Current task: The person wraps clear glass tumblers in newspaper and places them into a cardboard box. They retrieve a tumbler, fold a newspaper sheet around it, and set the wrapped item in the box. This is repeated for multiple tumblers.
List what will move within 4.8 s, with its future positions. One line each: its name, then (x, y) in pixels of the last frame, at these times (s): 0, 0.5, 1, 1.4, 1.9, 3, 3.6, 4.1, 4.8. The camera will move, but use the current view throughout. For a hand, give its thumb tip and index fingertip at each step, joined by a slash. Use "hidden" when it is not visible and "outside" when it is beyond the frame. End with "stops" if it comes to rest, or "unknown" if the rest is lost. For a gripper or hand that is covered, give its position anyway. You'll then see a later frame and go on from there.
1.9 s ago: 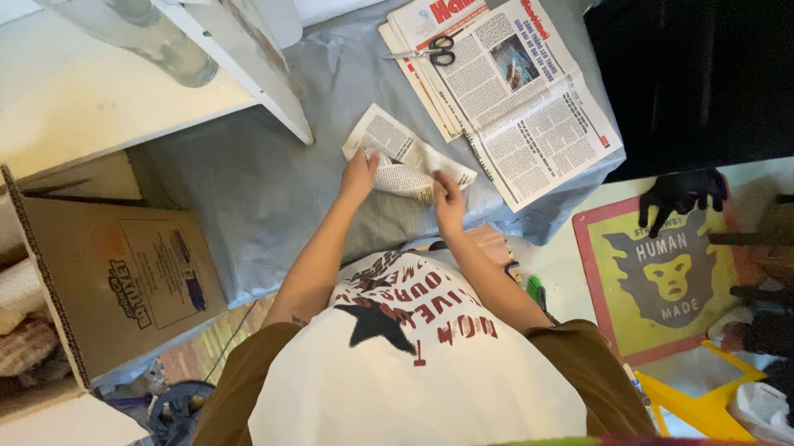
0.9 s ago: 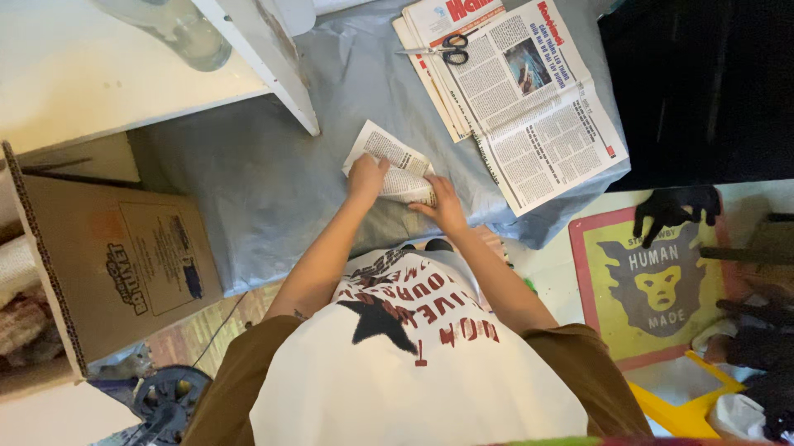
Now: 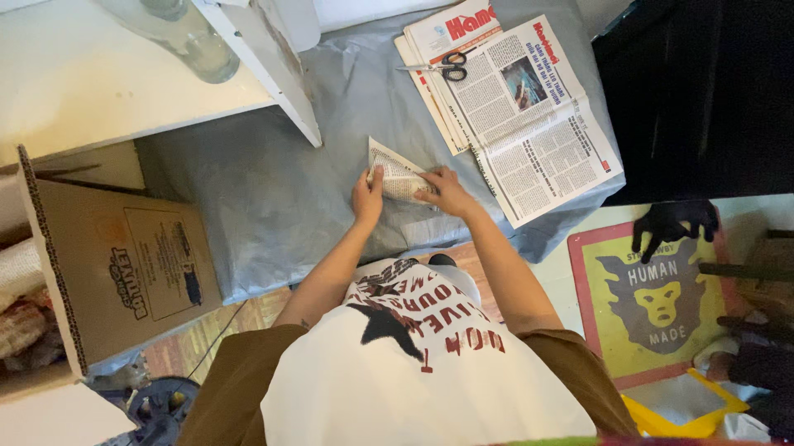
newspaper-wrapped tumbler: (403, 183) (404, 174) (402, 169) (384, 166) (111, 235) outside outside (11, 318) (26, 339)
left hand: (383, 161)/(378, 166) (391, 157)/(378, 154) (395, 139)/(385, 152) (372, 170)/(363, 155) (93, 218)/(118, 155) (30, 272)/(51, 265) (30, 283)/(34, 283) (53, 318)/(51, 311) (47, 297)/(51, 282)
right hand: (409, 196)/(414, 168) (404, 195)/(414, 157) (410, 195)/(420, 151) (390, 193)/(398, 157) (272, 242)/(230, 189) (107, 257)/(53, 211) (114, 258)/(43, 212) (131, 287)/(68, 268) (75, 229)/(42, 223)

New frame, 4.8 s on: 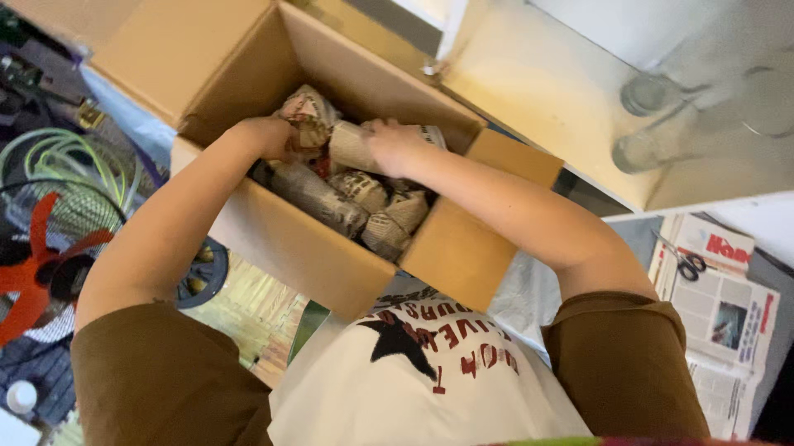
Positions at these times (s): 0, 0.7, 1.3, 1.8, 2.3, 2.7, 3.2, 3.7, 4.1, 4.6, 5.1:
clear glass tumbler: (689, 134) (689, 134) (627, 138) (594, 316) (536, 256) (540, 247) (539, 247) (549, 254) stops
black-handled scissors: (682, 258) (682, 258) (682, 258) (682, 258) (682, 258) (680, 272) (654, 263) stops
newspaper sheet with blue headline and photo: (726, 353) (726, 353) (726, 353) (726, 353) (726, 353) (726, 353) (726, 353) (709, 396) (731, 404) (744, 368) (725, 391)
left hand: (294, 164)/(300, 154) (412, 158)/(407, 146) (383, 159)/(386, 152) (562, 342)/(573, 270) (521, 254)/(496, 215) (518, 246)/(490, 210) (515, 248)/(486, 209) (510, 267)/(480, 224) (512, 307)/(506, 276) (604, 338)/(608, 319) (699, 415)/(716, 386)
right hand: (381, 157)/(366, 134) (569, 205)/(627, 189) (563, 164)/(608, 150) (525, 316)/(555, 278) (649, 318)/(675, 313) (662, 282)/(689, 265) (633, 306)/(675, 311) (622, 352)/(641, 350) (675, 371)/(681, 371) (762, 442)/(760, 434) (656, 387)/(661, 398)

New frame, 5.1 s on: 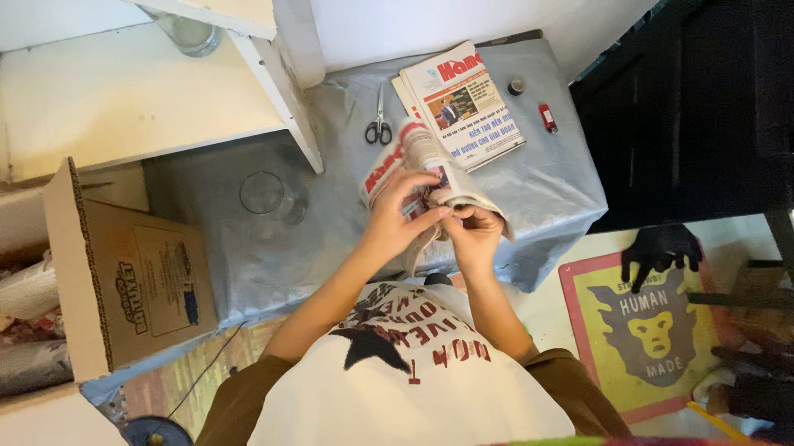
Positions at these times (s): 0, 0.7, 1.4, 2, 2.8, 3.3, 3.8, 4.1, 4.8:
newspaper sheet with blue headline and photo: (428, 180) (545, 161) (576, 137) (635, 126) (570, 93) (572, 103) (523, 111) (509, 116) (521, 135)
black-and-white newspaper sheet: hidden hidden (414, 163) (432, 200) (438, 206) (404, 197) (409, 196) (409, 198) (388, 181)
left hand: (444, 212)/(433, 180) (335, 179)/(327, 171) (397, 228)/(397, 229) (487, 231)/(478, 214) (437, 246)/(435, 211) (398, 240)/(381, 209) (365, 235)/(333, 209) (337, 229)/(332, 227) (374, 244)/(359, 247)
right hand: (444, 212)/(453, 216) (702, 195)/(702, 203) (642, 169)/(654, 165) (731, 140)/(727, 83) (676, 21)/(722, 5) outside (480, 156)/(468, 149) (490, 178)/(493, 148) (365, 236)/(362, 220)

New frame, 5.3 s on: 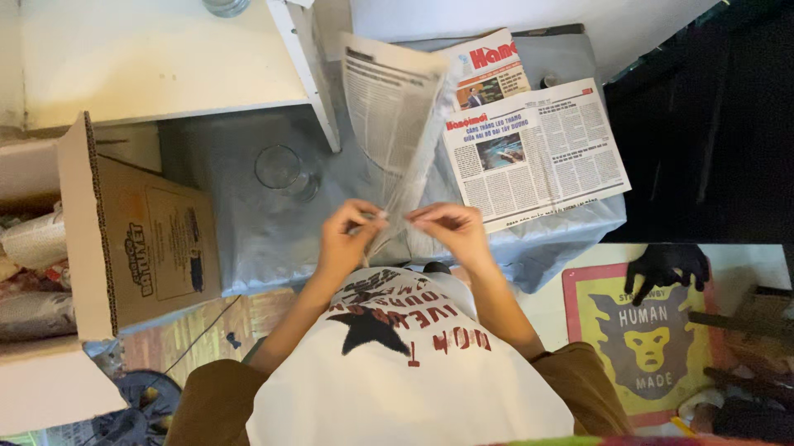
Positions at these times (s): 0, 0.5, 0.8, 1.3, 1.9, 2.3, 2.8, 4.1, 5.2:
clear glass tumbler: (287, 172) (287, 172) (287, 172) (287, 172) (287, 172) (287, 172) (287, 172) (287, 172) (378, 196)
black-and-white newspaper sheet: (393, 130) (446, 144) (441, 159) (424, 149) (490, 186) (474, 209) (474, 205) (489, 146) (480, 145)
left hand: (379, 223)/(366, 224) (388, 221)/(375, 223) (334, 211)/(317, 217) (284, 200)/(273, 214) (348, 196)/(345, 193) (328, 203)/(326, 204) (327, 209)/(326, 209) (338, 207)/(291, 204) (392, 212)/(364, 186)
right hand: (424, 224)/(423, 218) (403, 233)/(438, 190) (436, 212)/(478, 201) (501, 201)/(529, 198) (593, 167)/(660, 160) (462, 228)/(500, 212) (531, 248)/(536, 246) (602, 138)/(651, 141) (384, 231)/(397, 195)

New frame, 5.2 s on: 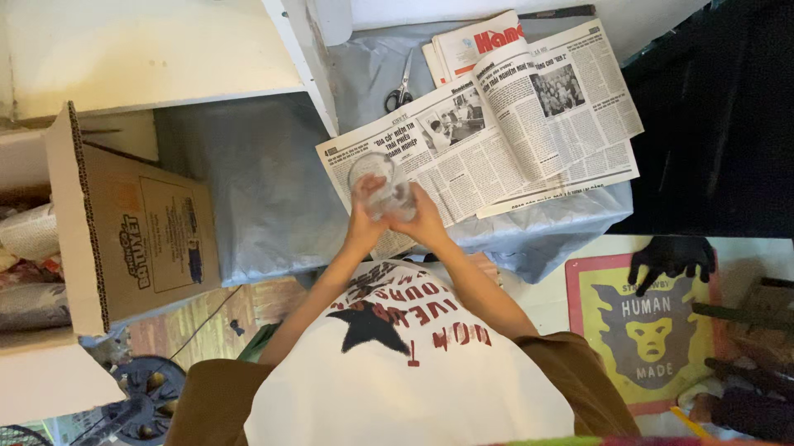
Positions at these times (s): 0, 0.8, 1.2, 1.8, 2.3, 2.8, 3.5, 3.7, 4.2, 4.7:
clear glass tumbler: (380, 186) (411, 193) hidden hidden hidden hidden hidden hidden hidden hidden
black-and-white newspaper sheet: (484, 134) (473, 124) (476, 128) (478, 135) (457, 135) (456, 138) (443, 146) (435, 149) (433, 146) (428, 144)
left hand: (394, 202)/(365, 175) (395, 190)/(396, 201) (407, 183)/(408, 175) (395, 150)/(382, 152) (400, 157)/(382, 155) (404, 164)/(383, 161) (399, 166)/(384, 173) (397, 165)/(379, 176) (383, 170)/(370, 167) (368, 174)/(365, 173)
right hand: (386, 221)/(400, 185) (410, 206)/(418, 172) (425, 204)/(433, 180) (439, 187)/(474, 166) (421, 209)/(427, 175) (483, 221)/(486, 219) (456, 196)/(462, 193) (458, 189)/(464, 186) (420, 208)/(452, 175) (421, 202)/(434, 191)

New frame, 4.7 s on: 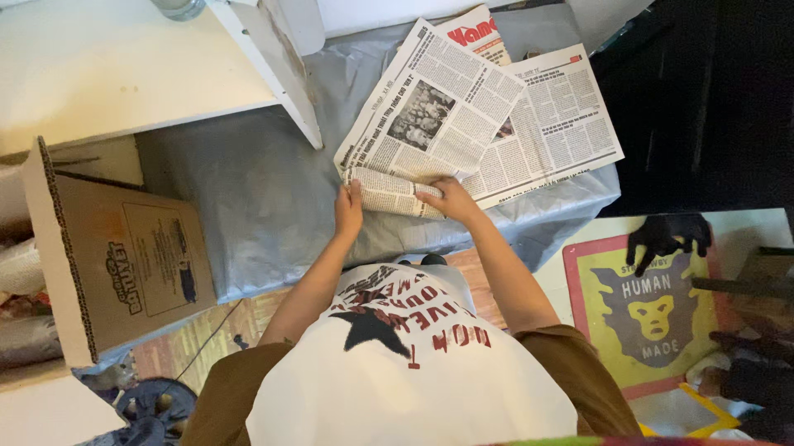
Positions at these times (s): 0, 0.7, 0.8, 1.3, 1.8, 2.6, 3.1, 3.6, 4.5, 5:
black-and-white newspaper sheet: (416, 139) (411, 146) (412, 144) (411, 142) (412, 145) (401, 163) (416, 164) (411, 169) (412, 161) (164, 99)
left hand: (358, 175)/(356, 174) (340, 174)/(331, 172) (347, 174)/(346, 172) (380, 152)/(372, 162) (379, 161)/(372, 170) (364, 167)/(312, 182) (386, 150)/(378, 168) (396, 161)/(386, 168) (410, 134)/(384, 119) (86, 240)/(36, 120)
right hand: (414, 198)/(427, 185) (411, 212)/(409, 191) (408, 212)/(408, 186) (408, 214)/(416, 171) (408, 203)/(418, 168) (411, 217)/(410, 180) (412, 214)/(423, 168) (410, 203)/(420, 161) (414, 195)/(420, 163) (198, 215)/(136, 111)

